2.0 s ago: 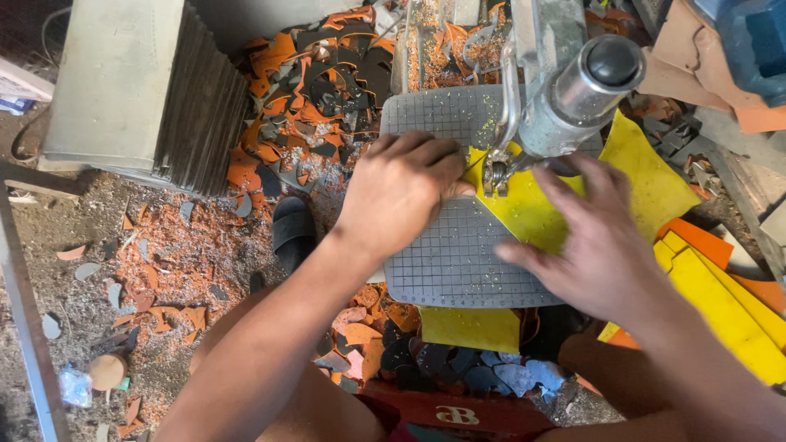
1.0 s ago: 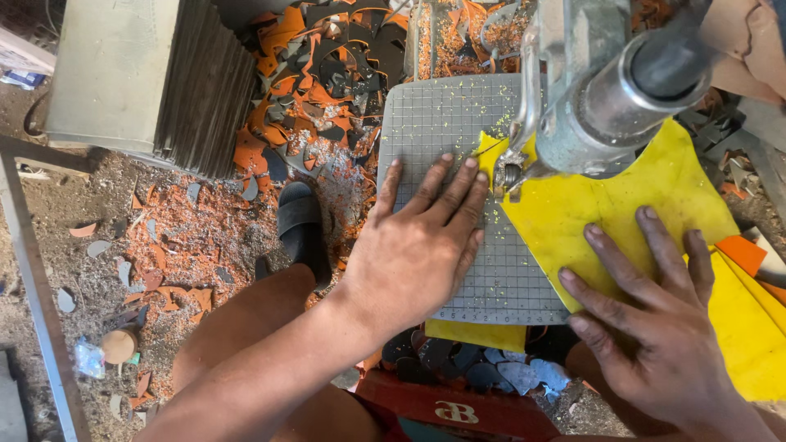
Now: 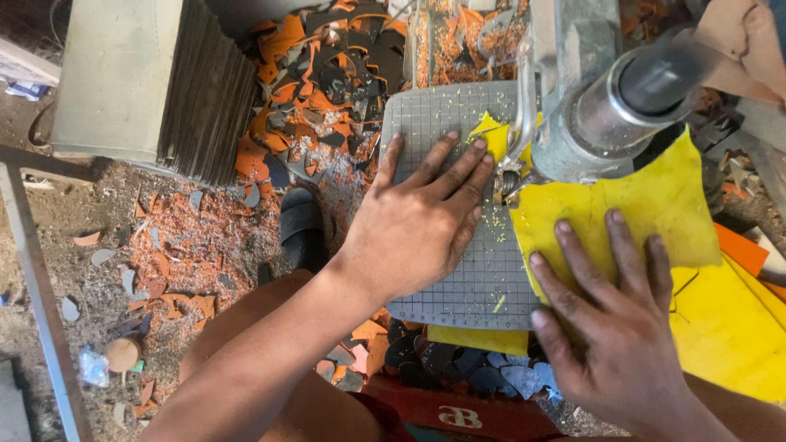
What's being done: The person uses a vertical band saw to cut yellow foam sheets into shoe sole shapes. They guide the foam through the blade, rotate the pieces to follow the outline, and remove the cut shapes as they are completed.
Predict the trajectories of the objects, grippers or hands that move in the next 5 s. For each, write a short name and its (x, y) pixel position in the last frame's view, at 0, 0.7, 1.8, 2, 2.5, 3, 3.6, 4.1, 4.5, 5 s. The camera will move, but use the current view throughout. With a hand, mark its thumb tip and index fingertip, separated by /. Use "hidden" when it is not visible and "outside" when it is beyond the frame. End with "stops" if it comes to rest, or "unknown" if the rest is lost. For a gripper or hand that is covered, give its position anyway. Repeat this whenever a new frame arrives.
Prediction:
large yellow foam sheet: (602, 221) (577, 249) (576, 240) (573, 239) (570, 238) (553, 251) (533, 258) (524, 256) (511, 270) (483, 264)
left hand: (476, 208)/(486, 159) (524, 362)/(522, 304) (527, 372)/(519, 301) (526, 378)/(521, 310) (520, 370)/(513, 305) (510, 367)/(487, 301) (509, 399)/(466, 294) (470, 359)/(450, 272) (408, 335)/(423, 253) (367, 263)/(405, 223)
right hand: (535, 321)/(534, 262) (607, 367)/(576, 272) (603, 358)/(581, 261) (609, 359)/(582, 262) (597, 361)/(574, 263) (553, 369)/(552, 276) (513, 366)/(530, 277) (498, 352)/(523, 269) (632, 269)/(601, 232) (577, 262)/(571, 242)

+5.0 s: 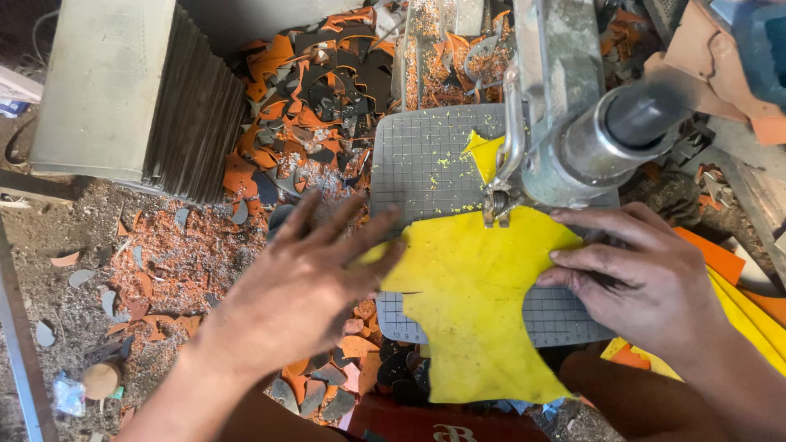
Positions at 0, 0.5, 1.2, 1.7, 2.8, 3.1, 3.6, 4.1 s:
large yellow foam sheet: (475, 282) (472, 281) (467, 271) (461, 255) (455, 227) (452, 209) (453, 192) (444, 183)
left hand: (360, 287)/(398, 246) (413, 314)/(425, 239) (393, 301)/(425, 239) (386, 277)/(418, 195) (434, 343)/(443, 279) (401, 302)/(425, 263) (372, 243)/(393, 197) (364, 223)/(379, 165)
right hand: (567, 279)/(561, 260) (559, 277)/(564, 261) (564, 267)/(564, 245) (568, 256)/(558, 233) (536, 254)/(551, 234) (539, 277)/(550, 245) (508, 307)/(527, 272) (496, 297)/(513, 267)

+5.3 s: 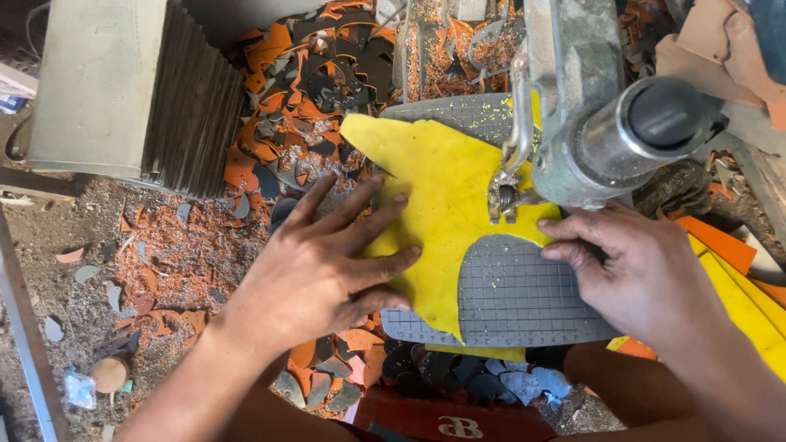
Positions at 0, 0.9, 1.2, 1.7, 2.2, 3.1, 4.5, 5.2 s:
large yellow foam sheet: (436, 196) (441, 218) (438, 224) (438, 229) (423, 235) (451, 319) (503, 288) (501, 284)
rounded yellow foam offcut: hidden hidden hidden hidden (481, 148) (582, 242) hidden hidden
left hand: (403, 317)/(412, 261) (464, 344)/(461, 287) (487, 340)/(477, 286) (520, 330)/(502, 280) (507, 338)/(490, 291) (384, 364)/(398, 298) (400, 294)/(433, 265) (424, 330)/(442, 266)
right hand: (570, 254)/(554, 233) (574, 203)/(555, 196) (571, 184)/(565, 165) (562, 173)/(563, 164) (560, 187)/(567, 174) (588, 294)/(580, 255) (552, 351)/(543, 278) (555, 337)/(544, 273)

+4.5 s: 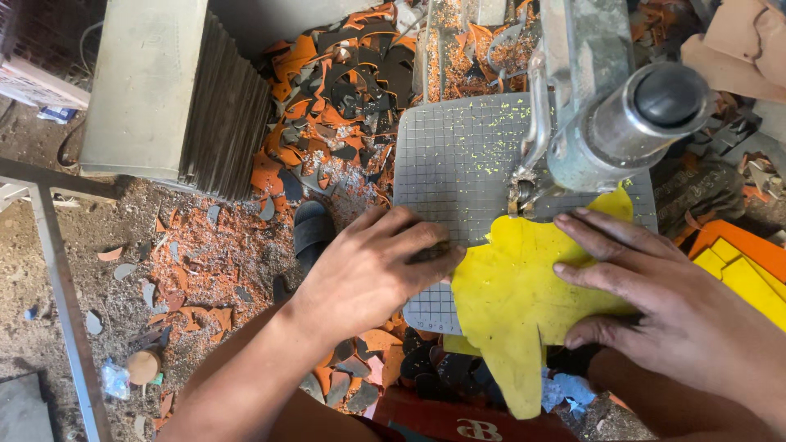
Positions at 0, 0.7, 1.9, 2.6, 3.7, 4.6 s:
large yellow foam sheet: (522, 282) (520, 279) (529, 257) (527, 242) (520, 208) (495, 162)
left hand: (420, 286)/(453, 258) (443, 321)/(461, 259) (457, 283)/(477, 229) (464, 272)/(474, 214) (481, 251)/(465, 192) (496, 245)/(463, 203)
right hand: (571, 347)/(563, 274) (575, 334)/(564, 270) (585, 297)/(574, 234) (587, 261)/(588, 228) (580, 205)/(591, 164) (591, 253)/(566, 240)

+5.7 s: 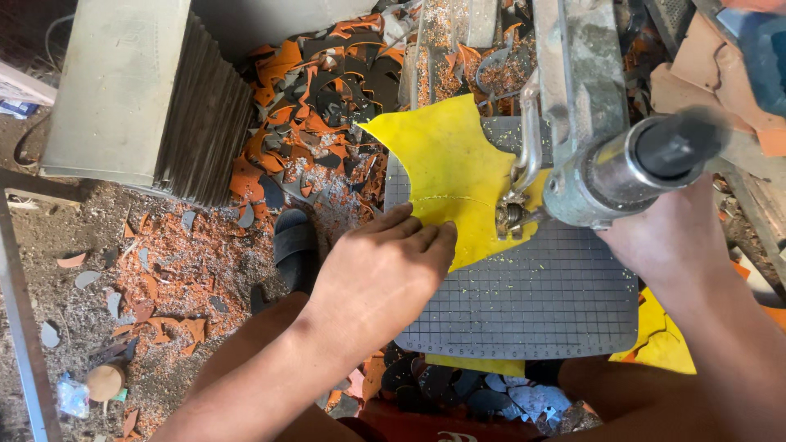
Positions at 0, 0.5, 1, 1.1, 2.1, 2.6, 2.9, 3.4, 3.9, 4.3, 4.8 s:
large yellow foam sheet: (454, 178) (455, 197) (459, 216) (458, 218) (454, 196) (450, 164) (472, 126) (566, 234) (579, 264) (559, 305) (472, 274)
pointed yellow foam offcut: hidden hidden hidden hidden hidden hidden (456, 239) (456, 319) (457, 407) stops
left hand: (427, 256)/(438, 231) (445, 274)/(471, 209) (466, 285)/(470, 195) (465, 284)/(470, 192) (470, 268)/(461, 179) (472, 240)/(484, 188) (436, 280)/(440, 239) (472, 435)/(484, 396) (518, 371)/(512, 303) (514, 419)/(505, 348) (427, 300)/(444, 250)
right hand: (581, 198)/(597, 172) (559, 166)/(568, 144) (555, 232)/(553, 209) (550, 236)/(546, 220) (552, 212)/(541, 196) (553, 198)/(517, 149) (595, 200)/(588, 182) (595, 303)/(606, 281) (580, 380)/(593, 343) (610, 362)/(614, 315) (573, 302)/(564, 281)

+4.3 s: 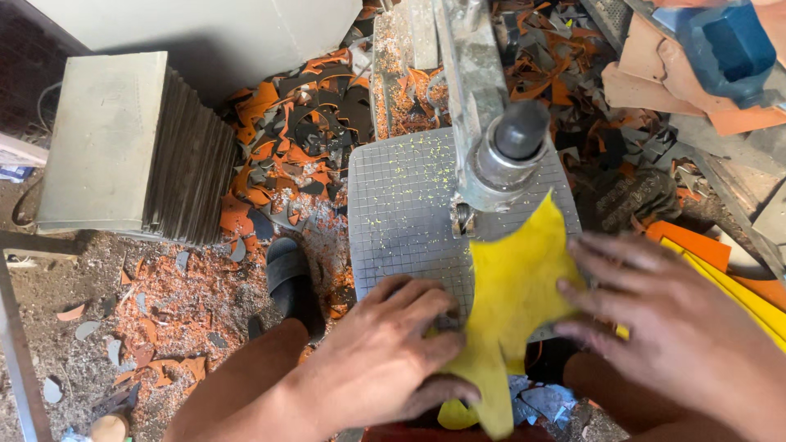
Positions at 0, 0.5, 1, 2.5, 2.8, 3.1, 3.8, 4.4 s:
large yellow foam sheet: (510, 289) (426, 268) (407, 208) (410, 194) (405, 196) (409, 199) (435, 194) (400, 182)
rounded yellow foam offcut: hidden hidden hidden hidden hidden hidden (519, 252) (478, 377)
left hand: (471, 400)/(458, 334) (386, 298)/(396, 248) (396, 273)/(397, 223) (422, 260)/(435, 166) (426, 261)/(426, 174) (427, 257)/(431, 179) (432, 246)/(415, 171) (410, 239)/(422, 172)
right hand: (567, 339)/(566, 293) (524, 285)/(513, 265) (484, 282)/(481, 263) (480, 258)/(490, 240) (480, 257)/(490, 235) (629, 166)/(638, 165) (521, 262)/(526, 234) (542, 349)/(529, 322)

